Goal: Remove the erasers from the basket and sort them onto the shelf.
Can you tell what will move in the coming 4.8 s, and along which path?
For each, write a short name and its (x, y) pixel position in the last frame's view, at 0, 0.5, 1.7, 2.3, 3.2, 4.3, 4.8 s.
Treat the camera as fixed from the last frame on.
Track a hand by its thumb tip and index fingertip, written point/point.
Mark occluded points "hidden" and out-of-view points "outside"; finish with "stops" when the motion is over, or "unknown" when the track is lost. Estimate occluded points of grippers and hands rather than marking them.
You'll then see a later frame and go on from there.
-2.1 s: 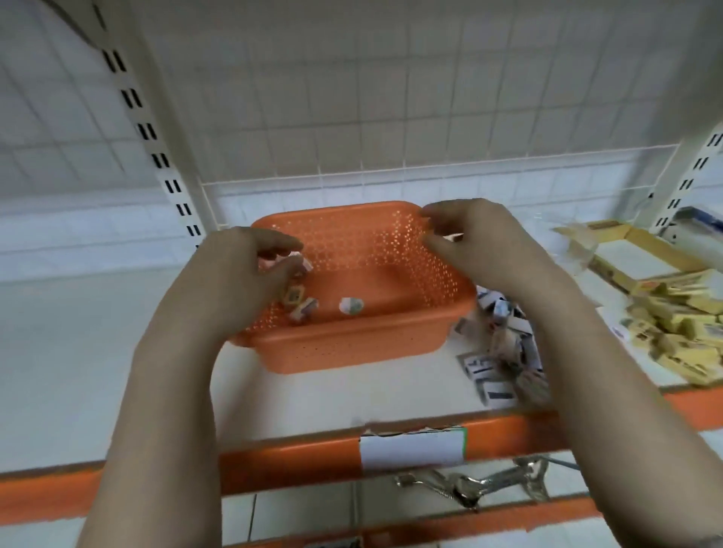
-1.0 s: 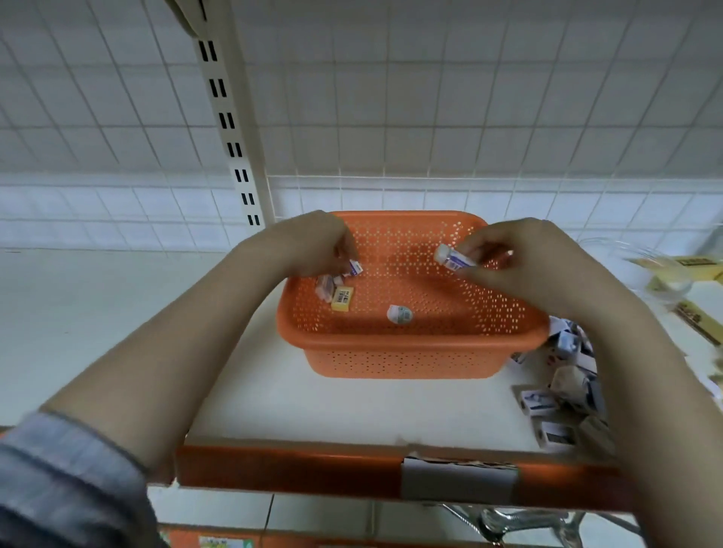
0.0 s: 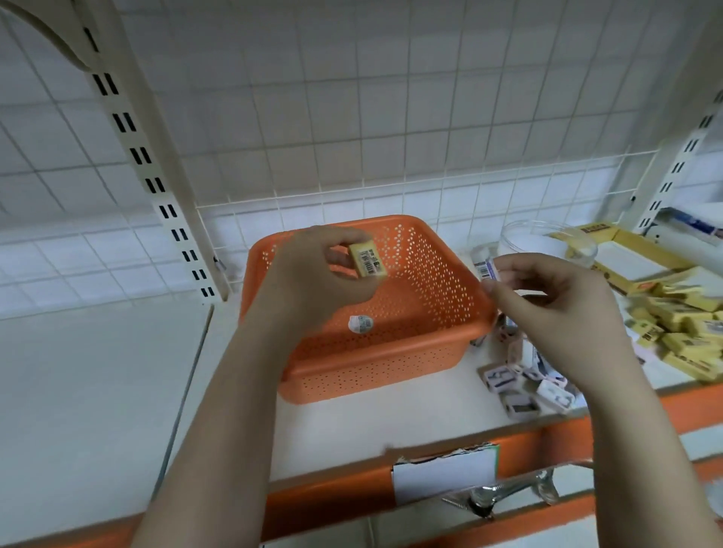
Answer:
white eraser with blue sleeve: (486, 267) (704, 321) outside hidden hidden hidden hidden
yellow eraser: (367, 259) (535, 296) hidden hidden hidden hidden hidden
white eraser with blue sleeve: (307, 283) (307, 283) hidden hidden hidden (299, 280) (356, 249)
left hand: (381, 284)/(377, 238) (524, 316)/(570, 267) outside outside (471, 282)/(459, 259) (237, 312)/(242, 290) (276, 270)/(282, 258)
right hand: (483, 281)/(488, 267) (676, 329)/(679, 320) outside outside (647, 281)/(628, 248) (306, 286)/(296, 275) (357, 260)/(367, 230)

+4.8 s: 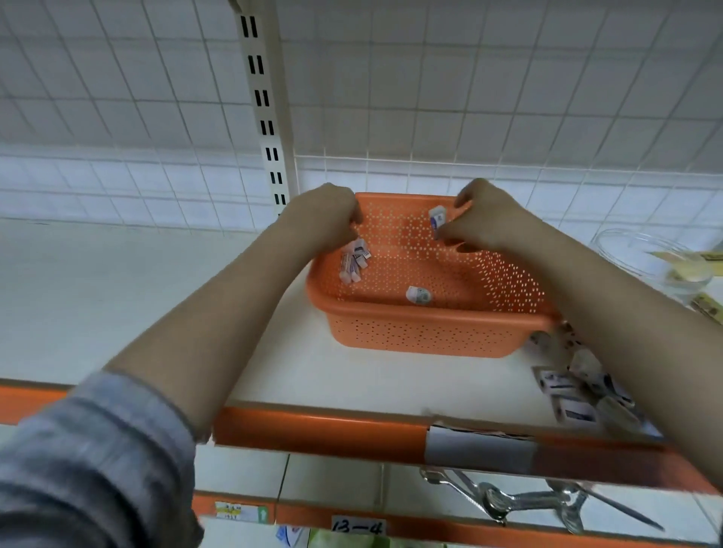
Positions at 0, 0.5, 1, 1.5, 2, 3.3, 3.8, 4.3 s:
white eraser with blue sleeve: (437, 219) (533, 251) (600, 263) outside outside hidden hidden hidden
pale pencil sharpener: hidden hidden (454, 228) (681, 323) hidden hidden hidden hidden
left hand: (355, 225)/(361, 216) (365, 247)/(366, 239) (463, 216)/(464, 212) (693, 304)/(678, 288) (716, 308)/(695, 294) outside (543, 247)/(548, 239) (352, 220)/(357, 212)
right hand: (435, 232)/(450, 205) (539, 255)/(574, 247) (603, 269)/(643, 264) outside outside outside (653, 243)/(643, 230) (397, 241)/(404, 233)

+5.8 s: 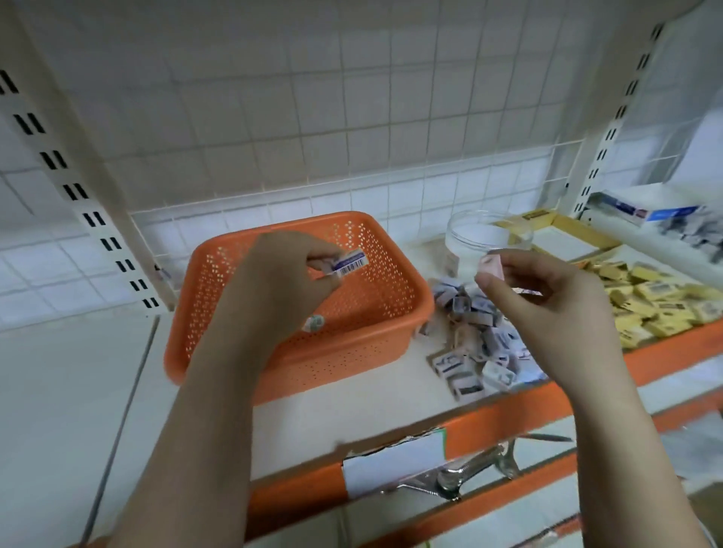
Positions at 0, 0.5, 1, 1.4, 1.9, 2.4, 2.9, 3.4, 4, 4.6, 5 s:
pink pencil sharpener: (490, 268) (561, 277) (570, 280) hidden hidden hidden hidden hidden hidden hidden hidden
white eraser with blue sleeve: (348, 263) (484, 274) (527, 242) outside outside hidden hidden hidden hidden hidden hidden
white eraser with blue sleeve: hidden (246, 302) (246, 302) (246, 302) (246, 302) (246, 302) (246, 302) (246, 302) (258, 297) (345, 271) (385, 279)
white eraser with blue sleeve: (237, 316) (237, 316) (237, 316) (237, 316) (237, 316) (237, 316) (237, 316) (237, 316) (237, 316) (244, 297) (249, 283)
left hand: (339, 274)/(344, 244) (491, 289)/(479, 257) (531, 253)/(525, 223) outside outside (722, 186)/(711, 177) (398, 242)/(399, 233) (182, 294)/(188, 278) (169, 310)/(178, 296) (239, 331)/(244, 299) (257, 295)/(258, 264)
right hand: (481, 273)/(483, 264) (544, 284)/(539, 262) (610, 271)/(602, 250) outside outside outside (510, 267)/(518, 229) (259, 290)/(244, 256) (253, 311)/(249, 288) (331, 294)/(332, 260) (367, 292)/(372, 266)

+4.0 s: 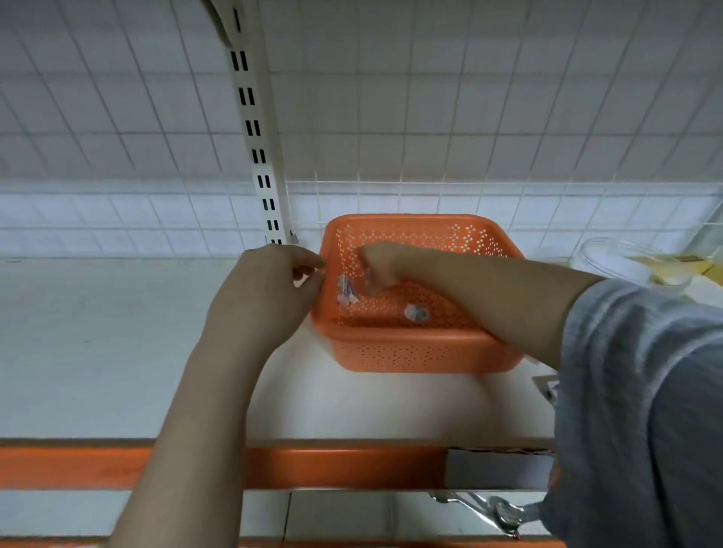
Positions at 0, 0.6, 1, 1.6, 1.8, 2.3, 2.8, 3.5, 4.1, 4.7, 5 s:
white eraser with blue sleeve: (368, 278) (476, 271) (527, 286) outside outside outside outside outside hidden hidden hidden
white eraser with blue sleeve: (347, 287) (362, 273) (373, 262) (639, 296) outside outside outside hidden hidden hidden hidden
left hand: (321, 269)/(327, 259) (352, 303)/(359, 276) (381, 275)/(384, 247) (657, 331)/(668, 261) outside outside outside outside outside/(709, 270) (371, 289)/(374, 267) (324, 292)/(331, 274)
right hand: (363, 289)/(361, 268) (458, 290)/(464, 257) (507, 295)/(515, 271) outside outside outside outside outside outside (419, 274)/(407, 247) (377, 278)/(343, 273)

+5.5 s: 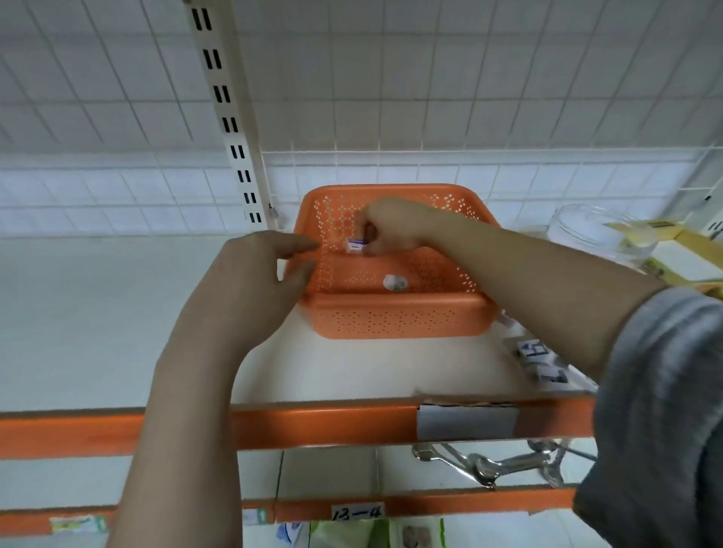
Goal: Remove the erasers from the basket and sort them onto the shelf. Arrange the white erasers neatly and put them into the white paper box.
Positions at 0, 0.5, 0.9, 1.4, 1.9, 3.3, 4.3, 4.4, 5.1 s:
white eraser with blue sleeve: (356, 245) (715, 256) outside outside outside outside outside outside outside
left hand: (312, 251)/(322, 231) (559, 293)/(556, 275) outside outside outside outside outside outside outside
right hand: (360, 249)/(361, 239) (686, 268)/(694, 243) outside outside outside outside outside outside outside

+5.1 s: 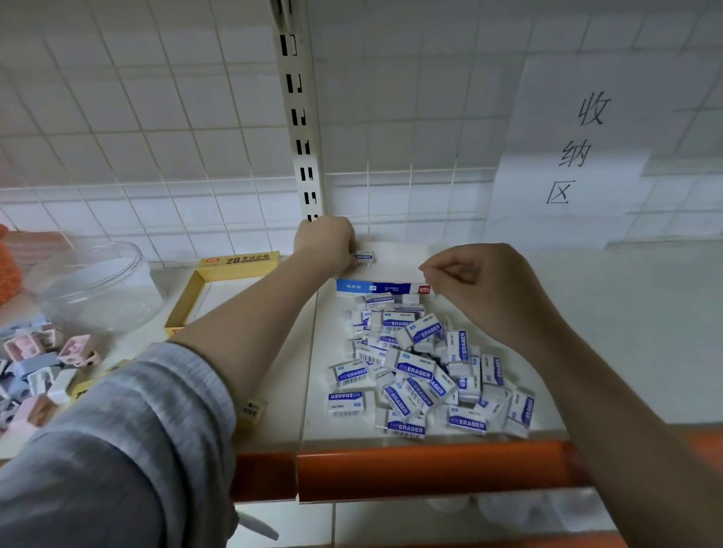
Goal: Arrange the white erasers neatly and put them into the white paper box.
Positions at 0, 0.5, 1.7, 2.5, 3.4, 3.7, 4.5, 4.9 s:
white eraser with blue sleeve: (424, 329) (422, 331) (400, 249) (384, 263) (393, 260) stops
white eraser with blue sleeve: (398, 320) (398, 320) (365, 293) (346, 259) hidden hidden (361, 258) (361, 258)
white eraser with blue sleeve: (458, 346) (458, 346) (458, 346) (458, 346) (458, 346) (458, 346) (457, 349) (468, 301)
left hand: (351, 250)/(351, 248) (344, 252)/(351, 265) (361, 299)/(355, 279) (337, 261)/(325, 248) (383, 253)/(381, 248) (377, 250)/(380, 246) (371, 292)/(381, 284) (376, 321)/(388, 301)
right hand: (429, 272)/(416, 273) (427, 327)/(417, 297) (399, 248)/(408, 245) (401, 263)/(395, 260) (471, 306)/(462, 300) (476, 322)/(446, 309) (455, 359)/(429, 324) (467, 308)/(462, 287)

